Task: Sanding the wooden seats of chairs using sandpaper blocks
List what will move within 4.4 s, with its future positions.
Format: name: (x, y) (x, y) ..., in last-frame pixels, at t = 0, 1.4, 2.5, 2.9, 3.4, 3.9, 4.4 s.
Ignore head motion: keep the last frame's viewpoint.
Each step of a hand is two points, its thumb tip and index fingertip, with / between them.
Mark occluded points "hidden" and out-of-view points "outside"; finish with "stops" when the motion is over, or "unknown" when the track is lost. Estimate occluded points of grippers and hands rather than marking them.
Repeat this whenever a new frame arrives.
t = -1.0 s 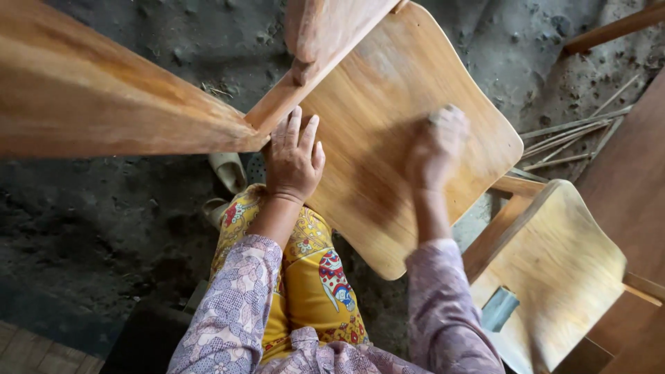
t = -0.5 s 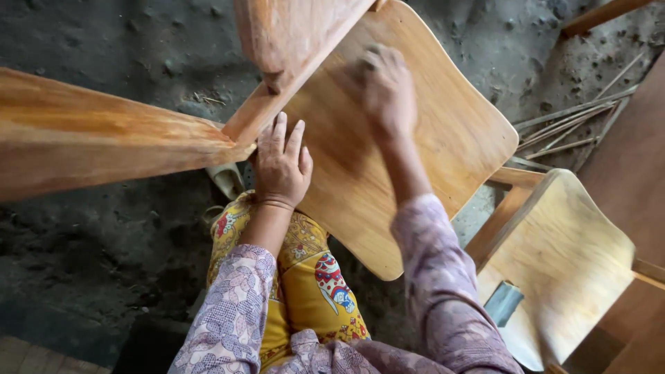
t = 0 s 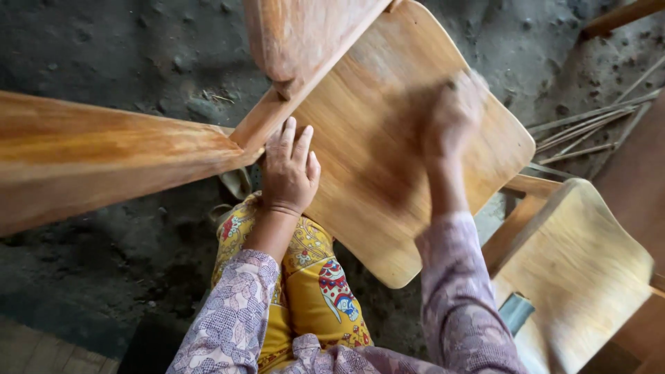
small dark gray sandpaper block: (455, 84) (328, 216) (120, 279) (75, 273) (302, 181) (380, 209) (369, 213)
left hand: (309, 152)/(310, 126) (192, 244)/(202, 227) (139, 288)/(156, 272) (158, 284)/(166, 273) (170, 273)/(177, 271) (164, 279)/(167, 287) (170, 279)/(176, 285)
right hand: (453, 90)/(452, 80) (319, 220)/(310, 189) (105, 257)/(68, 219) (26, 280)/(10, 161) (300, 183)/(297, 158) (380, 209)/(380, 201) (363, 217)/(369, 199)

